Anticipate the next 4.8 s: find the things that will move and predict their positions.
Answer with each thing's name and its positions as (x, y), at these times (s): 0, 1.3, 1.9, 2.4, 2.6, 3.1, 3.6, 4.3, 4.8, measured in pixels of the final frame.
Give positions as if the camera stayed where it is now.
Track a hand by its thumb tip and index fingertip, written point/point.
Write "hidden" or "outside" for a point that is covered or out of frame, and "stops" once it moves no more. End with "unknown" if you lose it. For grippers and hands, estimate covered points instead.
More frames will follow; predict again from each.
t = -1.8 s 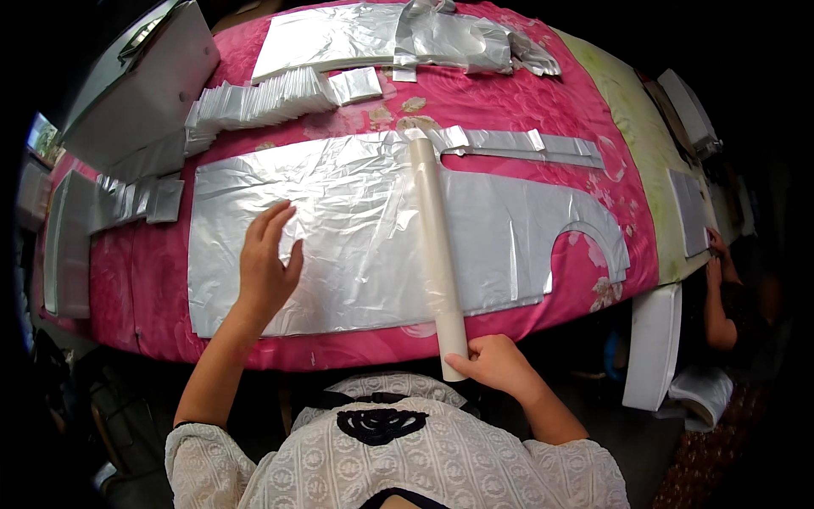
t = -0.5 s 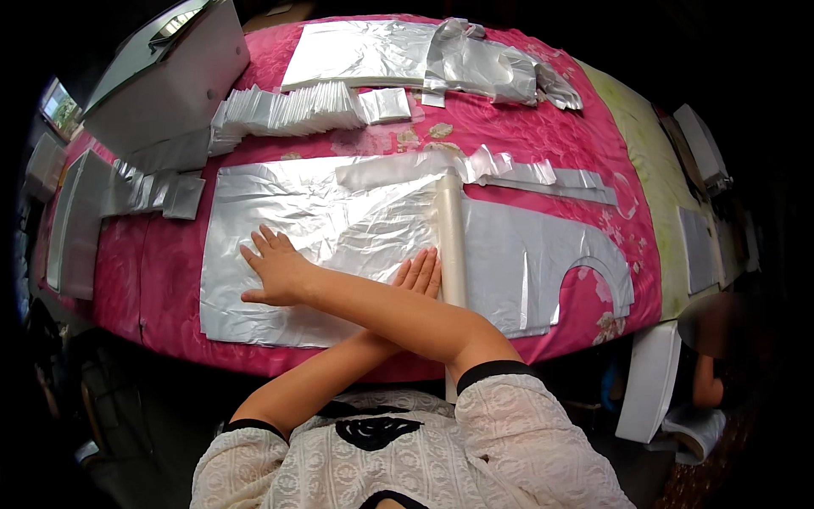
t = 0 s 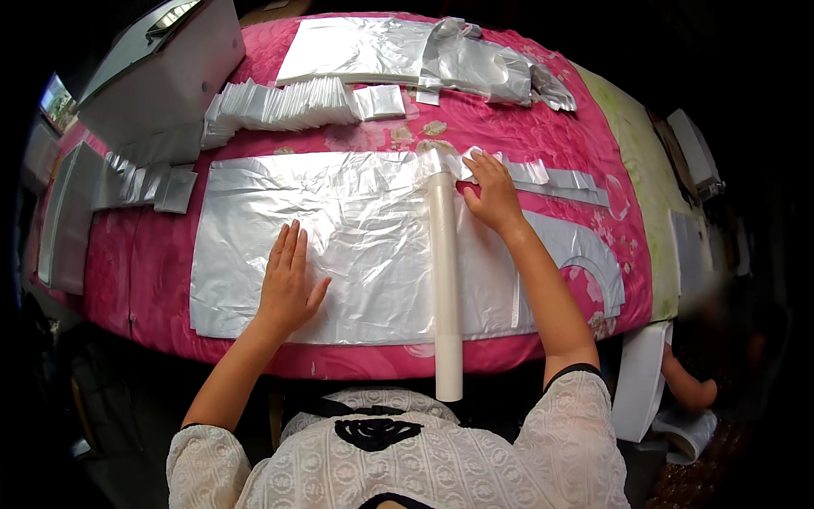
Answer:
cream plastic tube: (445, 280) (304, 268) (212, 270) (256, 249) (293, 248) (353, 282) (353, 306) (324, 344) (368, 289)
translucent plastic bag: (328, 248) (281, 253) (218, 244) (262, 212) (302, 204) (371, 241) (373, 274) (451, 234) (380, 253)
left hand: (324, 280)/(302, 232) (252, 302)/(222, 257) (246, 373)/(203, 341) (275, 365)/(281, 340) (287, 375)/(315, 356) (330, 334)/(343, 346) (316, 374)/(324, 378) (267, 414)/(276, 398) (336, 307)/(339, 274)
right hand: (471, 186)/(465, 158) (288, 390)/(256, 362) (191, 281)/(181, 252) (229, 234)/(254, 216) (275, 226)/(289, 211) (352, 235)/(358, 227) (406, 201)/(410, 209) (514, 173)/(514, 177) (424, 173)/(426, 174)

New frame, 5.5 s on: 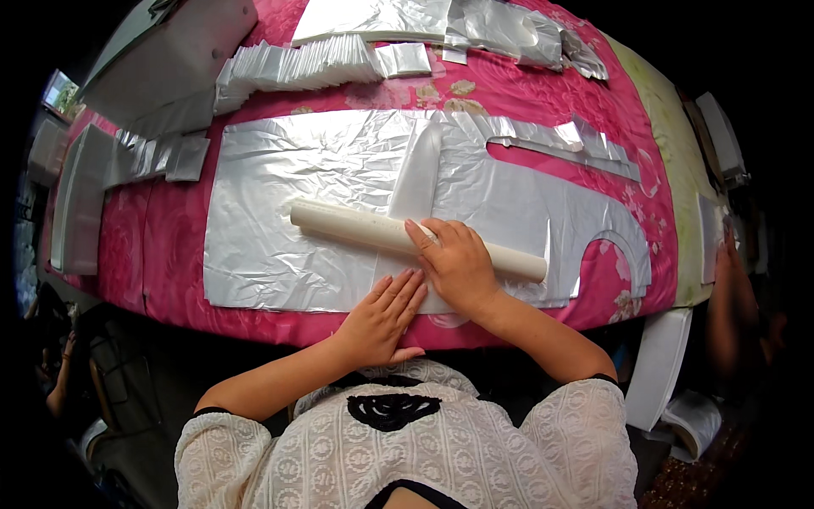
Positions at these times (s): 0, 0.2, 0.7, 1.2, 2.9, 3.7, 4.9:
cream plastic tube: (417, 239) (491, 183) (415, 231) (422, 148) stops
translucent plastic bag: (408, 207) (410, 225) (405, 206) (406, 233) (405, 217) (403, 233) (410, 224)
left hand: (425, 350)/(421, 285) (427, 356)/(427, 289) (409, 346)/(427, 300) (385, 354)/(404, 329) (399, 269)/(400, 239) (386, 274)/(390, 242) (434, 264)/(400, 194)
right hand: (422, 257)/(410, 224) (493, 199)/(490, 164) (429, 242)/(407, 218) (433, 267)/(402, 253) (429, 244)/(414, 219) (425, 250)/(421, 247) (432, 244)/(444, 231)

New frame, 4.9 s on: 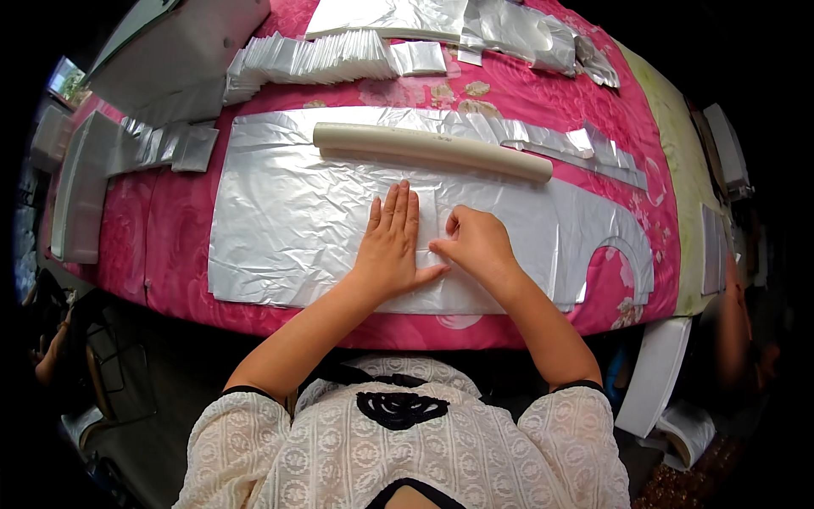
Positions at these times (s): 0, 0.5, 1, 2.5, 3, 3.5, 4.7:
cream plastic tube: (435, 148) (435, 148) (435, 148) (462, 174) (453, 236) (473, 238) (484, 243)
translucent plastic bag: (421, 223) (390, 226) (328, 324) hidden hidden hidden hidden
translucent plastic bag: (356, 214) (356, 214) (356, 214) (356, 214) (356, 214) (466, 218) (370, 214)
left hand: (443, 264)/(412, 193) (342, 331)/(350, 326) (322, 331)/(321, 323) (351, 313)/(351, 276) (464, 283)/(456, 216) (482, 287)/(487, 234) (288, 221)/(292, 222)
right hand: (441, 244)/(454, 231) (353, 249)/(362, 203) (339, 320)/(327, 305) (510, 236)/(520, 196) (513, 252)/(523, 218) (632, 248)/(636, 244) (471, 351)/(483, 344)

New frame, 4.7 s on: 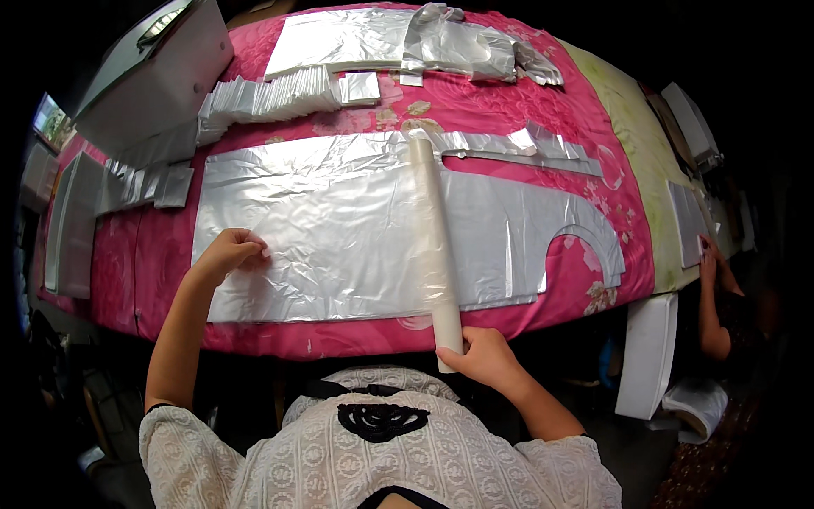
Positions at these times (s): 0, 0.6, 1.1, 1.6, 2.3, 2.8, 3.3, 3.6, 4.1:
translucent plastic bag: (331, 235) (347, 235) (326, 233) (321, 231) (329, 226) (313, 229) (330, 228) (325, 233) (322, 234)
left hand: (259, 249)/(263, 250) (330, 237)/(340, 205) (421, 265)/(418, 223) (423, 268)/(417, 226) (419, 269)/(420, 225) (387, 216)/(372, 181) (294, 224)/(289, 210) (242, 242)/(237, 234) (204, 284)/(194, 268)
right hand: (439, 353)/(452, 346) (446, 357)/(458, 350) (435, 337)/(456, 336) (462, 128)/(449, 136) (612, 114)/(597, 105) (387, 244)/(363, 161) (601, 132)/(589, 141) (539, 168)/(539, 154) (443, 287)/(441, 241)

